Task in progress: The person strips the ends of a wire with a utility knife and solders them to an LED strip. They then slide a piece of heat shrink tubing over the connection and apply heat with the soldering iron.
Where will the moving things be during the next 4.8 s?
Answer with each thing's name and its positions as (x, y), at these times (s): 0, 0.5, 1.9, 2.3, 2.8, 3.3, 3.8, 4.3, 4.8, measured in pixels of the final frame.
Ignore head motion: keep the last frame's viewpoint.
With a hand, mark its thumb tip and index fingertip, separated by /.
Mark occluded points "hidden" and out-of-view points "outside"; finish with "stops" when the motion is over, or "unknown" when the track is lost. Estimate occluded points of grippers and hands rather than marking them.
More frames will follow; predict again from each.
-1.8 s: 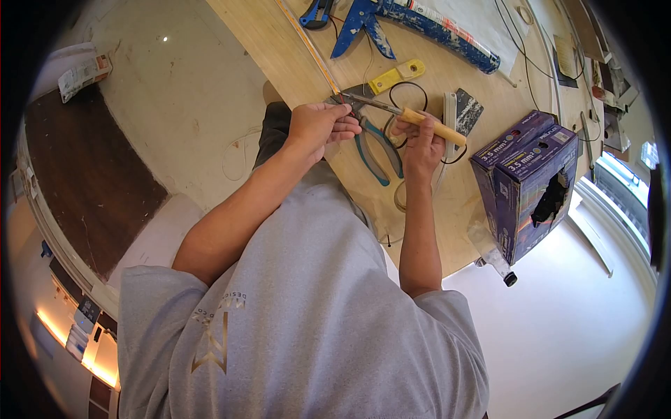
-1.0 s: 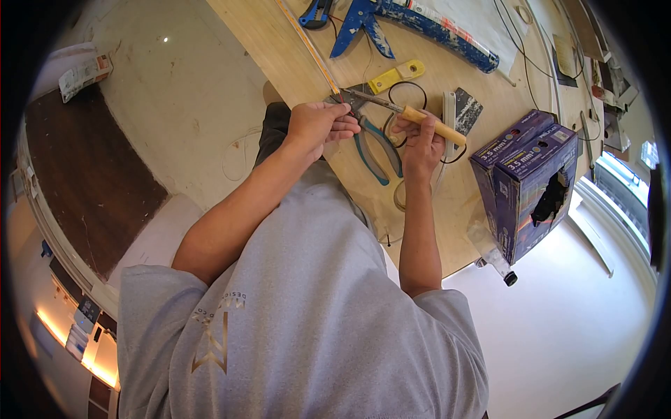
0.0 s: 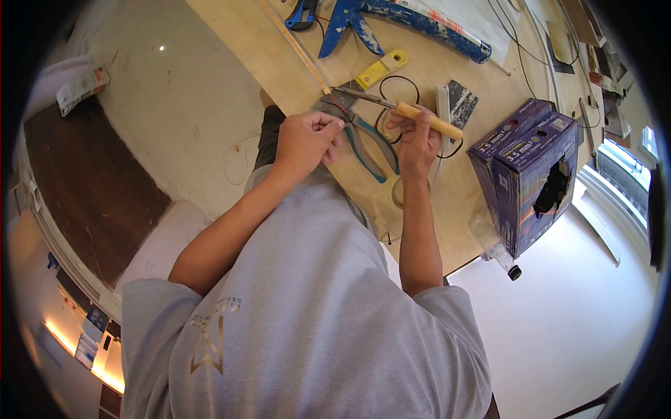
soldering iron with wooden handle: (405, 109) (420, 114) (418, 121) (413, 120) (418, 121) (414, 121) (412, 119) (410, 118) (416, 120)
left hand: (341, 122)/(338, 127) (346, 105)/(343, 101) (312, 92)/(303, 90) (314, 95)/(308, 93) (331, 119)/(328, 114) (338, 110)/(335, 106) (345, 109)/(343, 104) (316, 106)/(312, 101) (337, 96)/(336, 90)
right hand: (426, 113)/(412, 105) (445, 126)/(431, 113) (439, 130)/(429, 119) (437, 129)/(426, 117) (441, 131)/(429, 119) (436, 130)/(426, 119) (434, 127)/(424, 116) (431, 127)/(422, 116) (438, 129)/(429, 117)

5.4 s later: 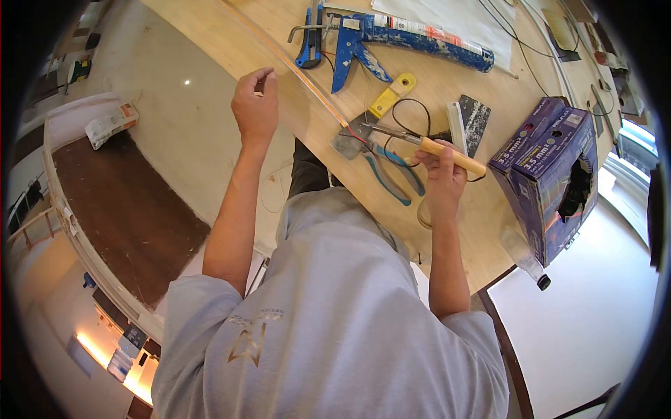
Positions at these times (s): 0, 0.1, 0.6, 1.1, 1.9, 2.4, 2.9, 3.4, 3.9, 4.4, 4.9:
soldering iron with wooden handle: (427, 145) (422, 144) (423, 144) (460, 139) (529, 182) (543, 252) (425, 134) (437, 140) (428, 138) stops
white power strip: (457, 128) (457, 128) (457, 128) (457, 128) (468, 136) (491, 177) (480, 184) stops
left hand: (272, 76)/(270, 72) (270, 81)/(269, 79) (316, 144)/(317, 146) (339, 162)/(335, 163) (459, 159)/(475, 152) (484, 212)/(495, 203) (294, 174)/(296, 167) (354, 96)/(359, 91) (362, 76)/(371, 72) (359, 79)/(360, 77) (350, 32)/(352, 27)
right hand: (448, 150)/(437, 141) (443, 150)/(431, 142) (446, 146)/(430, 140) (484, 149)/(470, 139) (556, 218)/(543, 190) (549, 284)/(550, 259) (447, 133)/(429, 135) (461, 139)/(444, 141) (451, 136)/(435, 136) stops

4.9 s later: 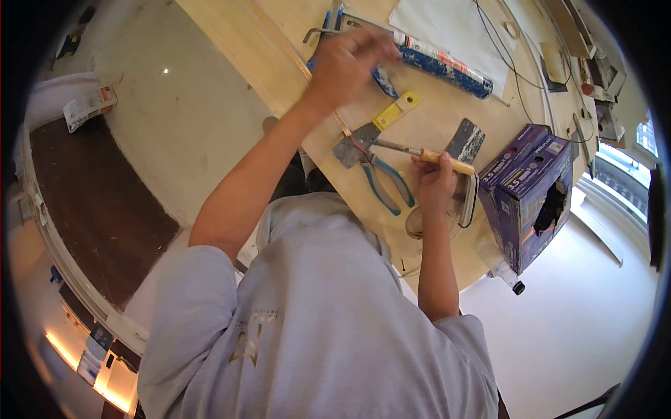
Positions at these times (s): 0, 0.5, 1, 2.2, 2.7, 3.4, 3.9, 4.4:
thin solder wire: hidden (249, 61) (259, 61) stops
left hand: (383, 48)/(384, 43) (253, 47)/(245, 46) (247, 46)/(238, 41) (248, 76)/(260, 91) stops

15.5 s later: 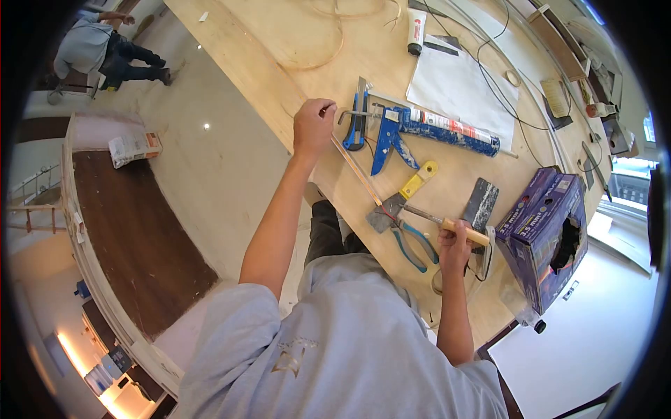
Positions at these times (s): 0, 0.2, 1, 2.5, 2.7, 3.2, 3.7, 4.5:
soldering iron with wooden handle: (446, 223) (445, 224) (448, 222) (434, 217) stops
left hand: (333, 106)/(332, 106) (328, 96)/(326, 96) (304, 141)/(301, 140) (344, 214)/(348, 208) stops
right hand: (460, 222)/(456, 222) (460, 222)/(455, 223) (462, 223)/(459, 222) (447, 216)/(442, 215) stops

